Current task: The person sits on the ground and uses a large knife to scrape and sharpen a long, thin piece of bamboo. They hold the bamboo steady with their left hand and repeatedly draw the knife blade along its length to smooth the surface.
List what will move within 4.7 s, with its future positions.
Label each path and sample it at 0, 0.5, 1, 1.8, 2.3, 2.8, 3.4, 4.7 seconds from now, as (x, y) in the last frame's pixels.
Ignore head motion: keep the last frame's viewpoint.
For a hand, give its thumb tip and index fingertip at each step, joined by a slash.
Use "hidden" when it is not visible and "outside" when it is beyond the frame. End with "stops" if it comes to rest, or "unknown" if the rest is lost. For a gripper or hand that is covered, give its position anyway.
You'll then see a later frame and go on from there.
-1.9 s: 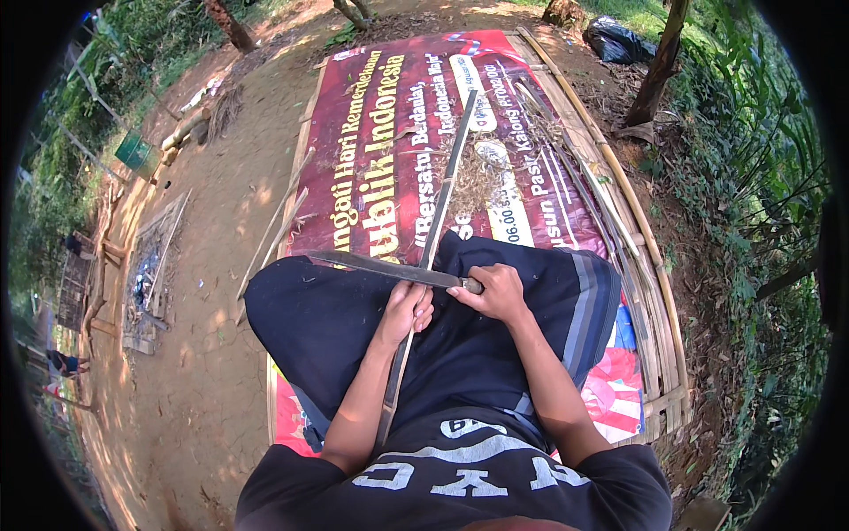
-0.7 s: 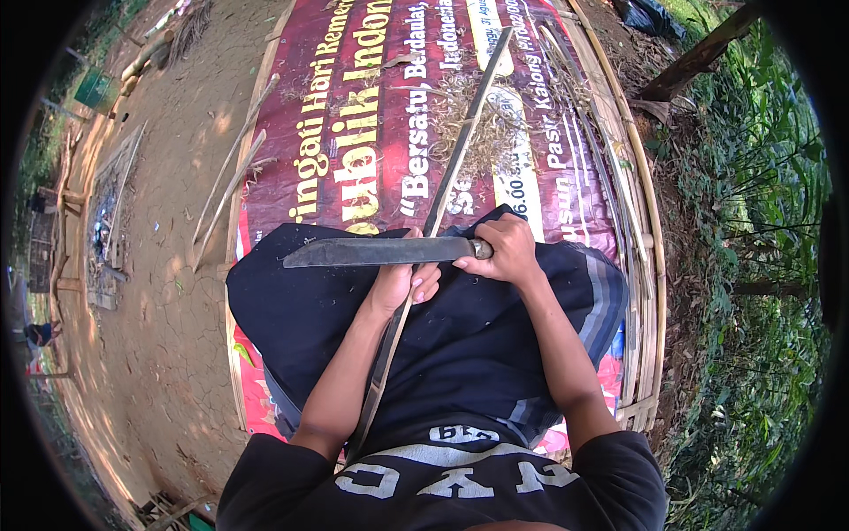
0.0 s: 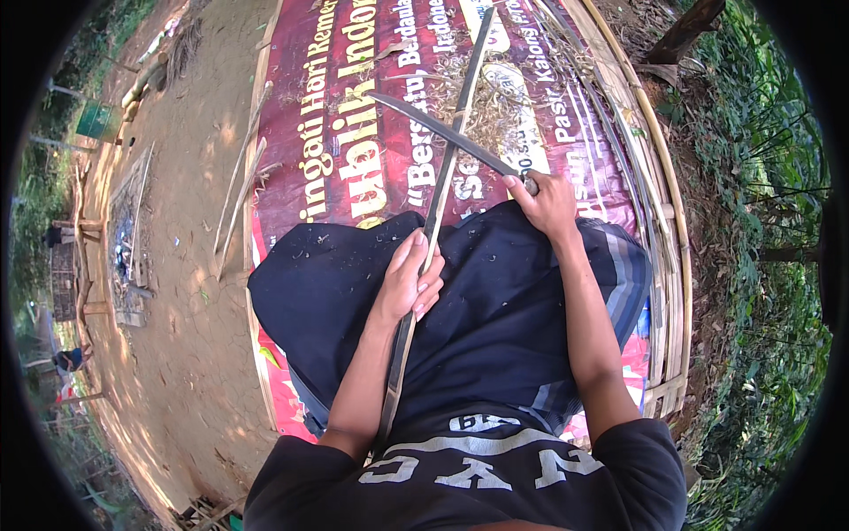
large knife: (458, 138) (418, 196) (393, 217) (381, 224) (389, 234) (382, 233) (389, 228) (372, 250)
long thin bamboo strip: (435, 219) (432, 222) (449, 214) (430, 237) (419, 238) (423, 219) (435, 227) (437, 231)
left hand: (419, 231)/(439, 254) (418, 233)/(436, 257) (433, 240)/(446, 263) (418, 249)/(430, 272) (407, 254)/(422, 276) (425, 257)/(434, 254) (420, 252)/(448, 272) (426, 248)/(440, 274)
right hand: (498, 188)/(527, 196) (477, 219)/(506, 209) (464, 241)/(496, 224) (454, 234)/(489, 217) (460, 232)/(492, 213) (452, 251)/(486, 240) (458, 251)/(492, 242) (444, 258)/(474, 240)

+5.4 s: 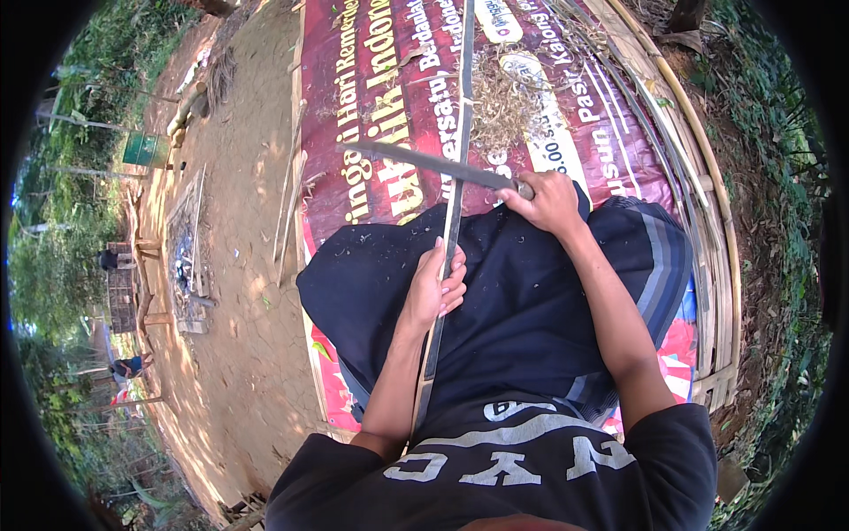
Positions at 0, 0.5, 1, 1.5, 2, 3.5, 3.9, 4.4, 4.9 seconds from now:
large knife: (442, 166) (455, 140) (409, 261) (429, 229) (430, 216) (446, 169) (406, 240) (405, 234) (422, 216)
left hand: (438, 234)/(456, 266) (440, 244)/(457, 274) (448, 255)/(462, 263) (450, 229)/(464, 244) (439, 228)/(456, 246) (435, 242)/(453, 255) (447, 238)/(463, 253) (444, 239)/(462, 254) (438, 240)/(454, 254)
right hand: (495, 198)/(524, 193) (500, 182)/(530, 186) (477, 264)/(508, 238) (494, 234)/(528, 208) (493, 227)/(525, 206) (502, 195)/(533, 192) (473, 243)/(506, 223) (476, 239)/(509, 216) (487, 224)/(522, 207)

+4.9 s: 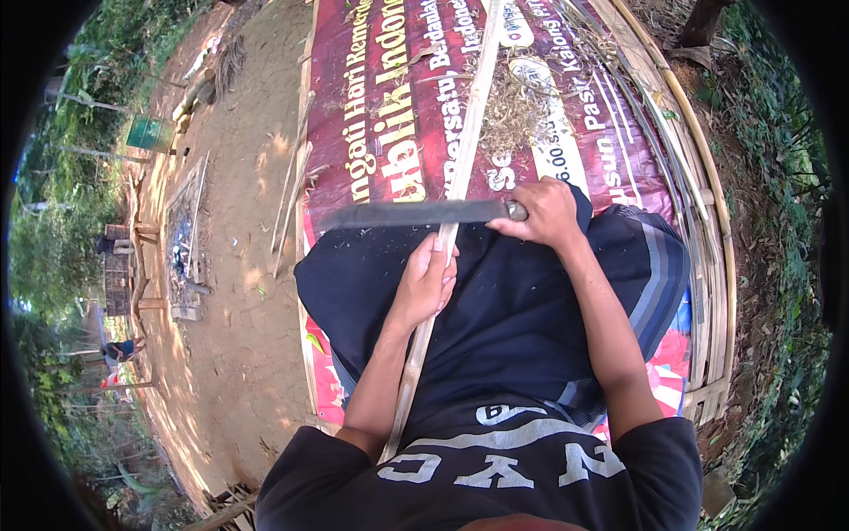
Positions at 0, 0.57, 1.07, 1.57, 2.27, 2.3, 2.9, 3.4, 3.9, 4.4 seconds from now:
large knife: (424, 212) (433, 188) (425, 191) (436, 187) (410, 227) (414, 225) (429, 200) (408, 226) (415, 220) (422, 227)
left hand: (440, 237)/(454, 252) (433, 234)/(447, 251) (448, 245)/(462, 262) (433, 254)/(444, 270) (445, 251)/(451, 258) (446, 250)/(451, 257) (439, 244)/(444, 253) (461, 250)/(465, 257) (442, 239)/(464, 256) (447, 231)/(461, 263)
right hand: (489, 224)/(525, 209) (490, 215)/(528, 206) (492, 211)/(530, 201) (493, 216)/(529, 208) (474, 243)/(510, 224) (477, 241)/(511, 222) (494, 216)/(526, 205) (470, 241)/(508, 226) (477, 231)/(515, 220) (484, 241)/(517, 224)

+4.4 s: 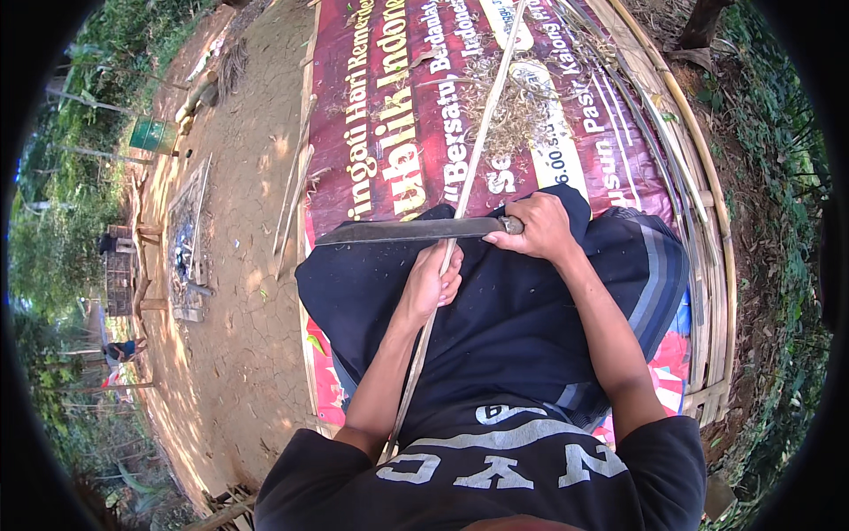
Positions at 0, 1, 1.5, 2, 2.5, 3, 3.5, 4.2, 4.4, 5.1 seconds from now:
large knife: (421, 230) (434, 195) (436, 185) (412, 203) (408, 255) (419, 224) (474, 134) (480, 124) (417, 217) (414, 236)
long thin bamboo strip: (458, 222) (441, 229) (441, 227) (445, 221) (457, 220) (457, 230) (443, 235) (454, 236) (456, 233) (451, 213)
left hand: (445, 234)/(459, 265) (432, 236)/(439, 268) (427, 238)/(435, 271) (433, 240)/(440, 274) (438, 247)/(444, 281) (432, 259)/(438, 294) (428, 263)/(432, 299) (434, 262)/(443, 296) (443, 240)/(461, 267) (446, 231)/(454, 254)
right hand: (481, 243)/(515, 226) (488, 218)/(518, 207) (491, 215)/(528, 209) (477, 232)/(511, 216) (475, 249)/(513, 225) (490, 224)/(527, 213) (511, 193)/(546, 196) (522, 174)/(545, 192) (481, 235)/(517, 229) (480, 246)/(512, 224)

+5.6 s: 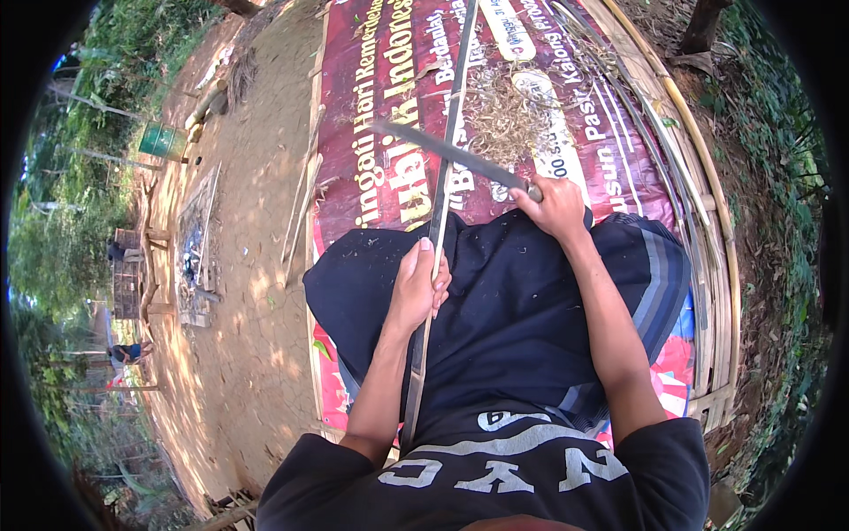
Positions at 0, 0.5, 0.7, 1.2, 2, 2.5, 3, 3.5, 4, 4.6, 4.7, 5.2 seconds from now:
large knife: (460, 155) (405, 259) (421, 220) (437, 196) (421, 202) (423, 195) (439, 213) (551, 86) (424, 218) (421, 231) (419, 239) (417, 246)
long thin bamboo strip: (439, 216) (459, 232) (457, 226) (456, 227) (459, 234) (459, 233) (463, 226) (454, 241) (444, 229) (447, 245) (456, 234) (452, 229)
left hand: (429, 238)/(445, 263) (452, 249)/(462, 273) (444, 249)/(456, 274) (444, 257)/(456, 280) (451, 263)/(456, 282) (451, 275)/(454, 293) (455, 263)/(456, 280) (435, 310)/(439, 328) (435, 276)/(451, 263) (444, 276)/(458, 273) (442, 268)/(465, 274) (438, 260)/(458, 284)
right hand: (507, 194)/(537, 194) (467, 268)/(501, 247) (483, 236)/(508, 220) (500, 215)/(528, 208) (487, 221)/(515, 212) (485, 219)/(517, 213) (499, 226)/(527, 207) (573, 140)/(588, 165) (485, 239)/(516, 232) (483, 246)/(518, 239) (481, 253)/(516, 242) (481, 258)/(513, 238)

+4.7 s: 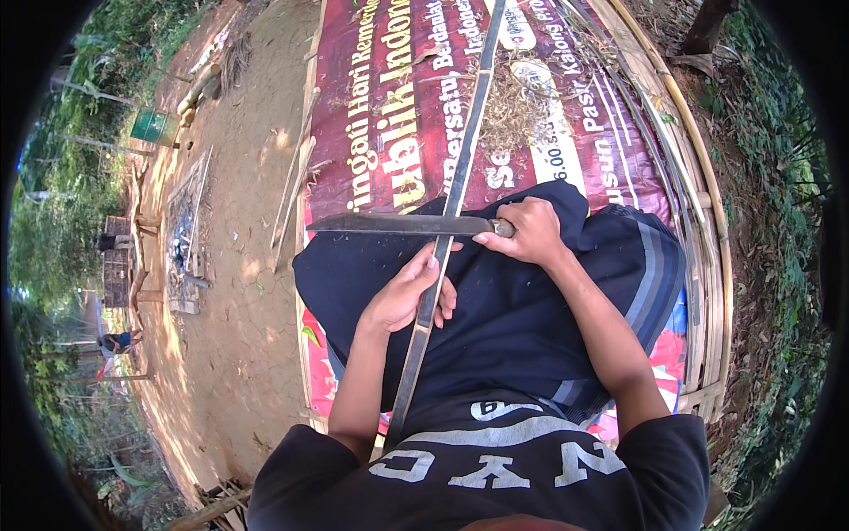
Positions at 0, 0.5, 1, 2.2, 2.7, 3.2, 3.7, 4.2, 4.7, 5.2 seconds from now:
large knife: (411, 224) (409, 231) (415, 210) (400, 216) (394, 252) (394, 246) (404, 233) (397, 243) (401, 254) (401, 260)
left hand: (435, 253)/(457, 260) (431, 245)/(451, 270) (420, 248)/(440, 273) (426, 245)/(428, 265) (424, 251)/(425, 272) (420, 247)/(430, 272) (428, 254)/(432, 285) (431, 250)/(439, 283) stops
right hand: (474, 239)/(509, 229) (474, 245)/(507, 225) (481, 217)/(516, 206) (463, 240)/(502, 222) (463, 243)/(501, 222) (461, 252)/(496, 236) (475, 237)/(509, 222) (466, 252)/(497, 230) (469, 245)/(502, 224) (468, 253)/(503, 232)

